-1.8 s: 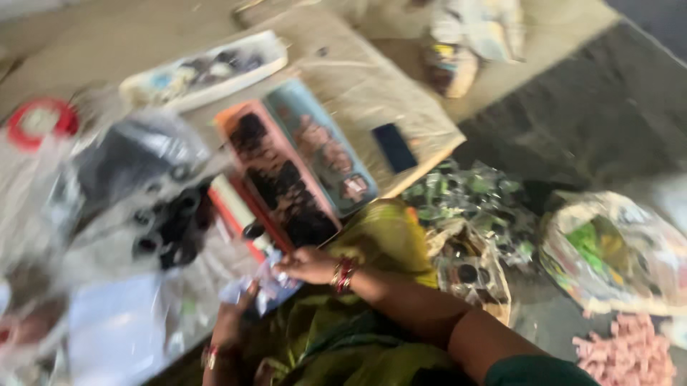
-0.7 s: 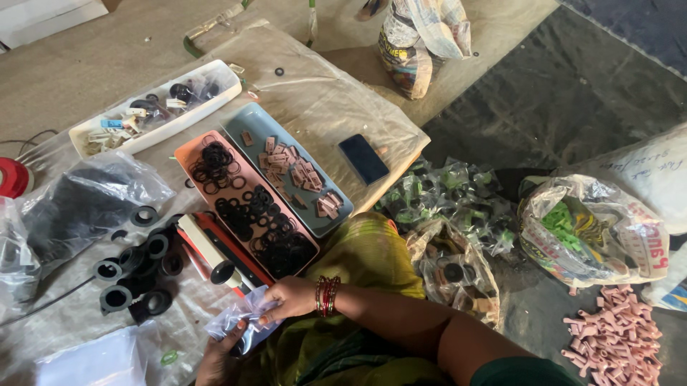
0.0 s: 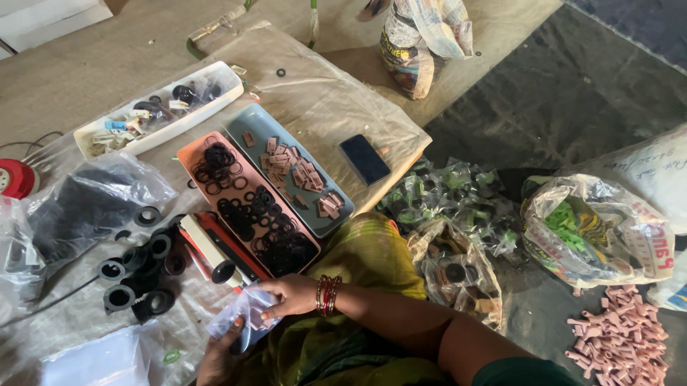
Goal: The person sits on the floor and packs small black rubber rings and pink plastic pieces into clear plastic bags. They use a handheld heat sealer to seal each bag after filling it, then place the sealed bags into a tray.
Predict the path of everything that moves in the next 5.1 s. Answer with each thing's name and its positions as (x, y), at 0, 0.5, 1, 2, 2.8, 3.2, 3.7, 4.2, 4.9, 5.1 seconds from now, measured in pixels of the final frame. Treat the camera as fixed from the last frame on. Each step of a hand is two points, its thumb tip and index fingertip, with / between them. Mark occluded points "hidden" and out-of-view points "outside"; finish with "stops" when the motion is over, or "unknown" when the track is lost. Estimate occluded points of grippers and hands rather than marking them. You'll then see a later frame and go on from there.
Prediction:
small clear plastic bag of parts: (244, 318) (248, 314) (247, 314) (249, 315) (252, 309) (257, 308) stops
left hand: (239, 320)/(241, 309) (242, 319)/(241, 304) (243, 320)/(242, 306) (248, 319)/(246, 306) (247, 314)/(246, 300) (250, 313)/(248, 299) (255, 313)/(253, 299) (254, 310)/(253, 298) (257, 309)/(257, 297) (258, 308)/(260, 298)
right hand: (265, 319)/(247, 286) (264, 316)/(257, 304) (264, 318)/(255, 308) (262, 320)/(251, 307) (268, 303)/(260, 283) (273, 297)/(269, 293) (268, 313)/(266, 309) (267, 311)/(265, 309) (270, 301)/(269, 302) (272, 301)/(270, 302)

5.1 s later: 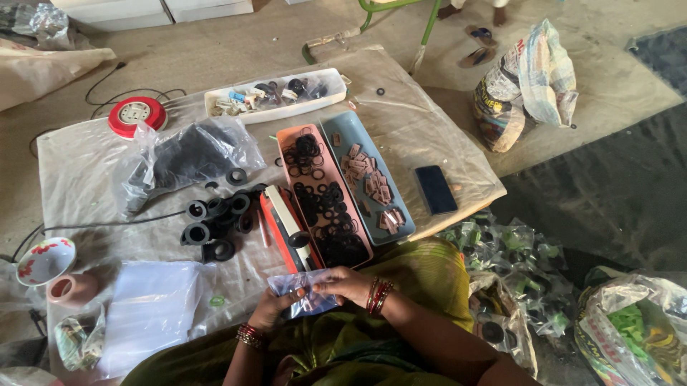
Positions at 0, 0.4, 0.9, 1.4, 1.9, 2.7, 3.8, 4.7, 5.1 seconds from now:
small clear plastic bag of parts: (304, 293) (310, 287) (318, 296) (320, 287) (322, 291) (312, 298) (319, 296) (322, 271) (318, 273)
left hand: (301, 292)/(304, 284) (303, 288)/(307, 290) (336, 280)/(337, 282) (342, 286)/(343, 287) (337, 284)/(339, 282) (317, 289)/(318, 283) (313, 295)/(313, 285) (317, 272)/(317, 271) (314, 277)/(309, 269)
right hand: (316, 288)/(313, 290) (327, 279)/(325, 282) outside outside outside (345, 280)/(350, 282) (334, 286)/(327, 282) (344, 258)/(338, 255) (346, 272)/(341, 264)

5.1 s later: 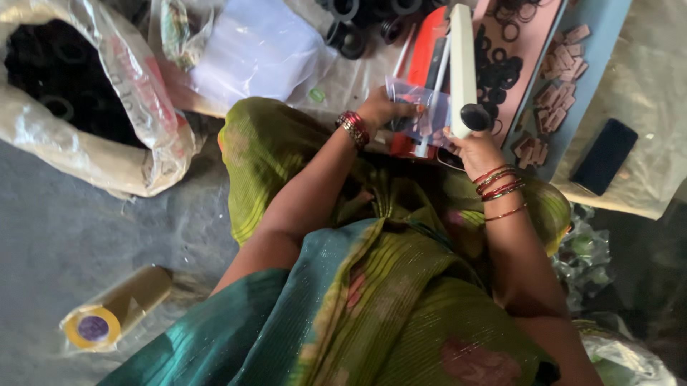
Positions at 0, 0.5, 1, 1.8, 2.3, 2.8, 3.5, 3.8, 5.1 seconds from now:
small clear plastic bag of parts: (421, 112) (423, 107) (424, 107) (423, 108) (422, 108) (422, 103) (425, 98) (428, 93) (405, 89)
red and cream heat sealer: (442, 81) (442, 81) (442, 81) (442, 81) (442, 81) (442, 81) (442, 81) (442, 81) (465, 75)
left hand: (417, 112)/(415, 99) (418, 105)/(420, 98) (421, 117)/(428, 98) (418, 108)/(423, 95) (419, 112)/(421, 99) (416, 101)/(419, 92) (415, 92)/(409, 87) (421, 89)/(413, 84) (405, 76)/(403, 78)
right hand: (446, 133)/(449, 121) (443, 121)/(451, 105) (442, 120)/(454, 109) (449, 125)/(454, 99) (448, 112)/(453, 102) (449, 114)/(456, 108) (449, 113)/(463, 100) (517, 65)/(512, 66) (454, 107)/(485, 79)

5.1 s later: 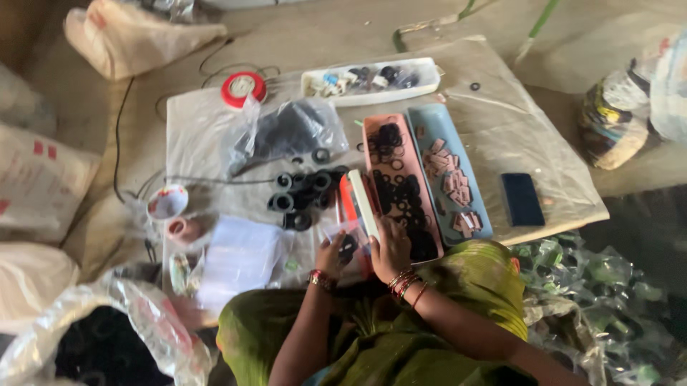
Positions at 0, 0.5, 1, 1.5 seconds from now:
small clear plastic bag of parts: (347, 240) (350, 240) (356, 258) (391, 295)
red and cream heat sealer: (362, 217) (378, 217) (372, 229) (367, 234)
left hand: (341, 232)/(343, 234) (355, 237)/(351, 234) (355, 253)/(352, 250) (385, 295)/(389, 282)
right hand: (371, 238)/(378, 214) (384, 242)/(391, 221) (374, 225)/(386, 202) (426, 254)/(425, 236)

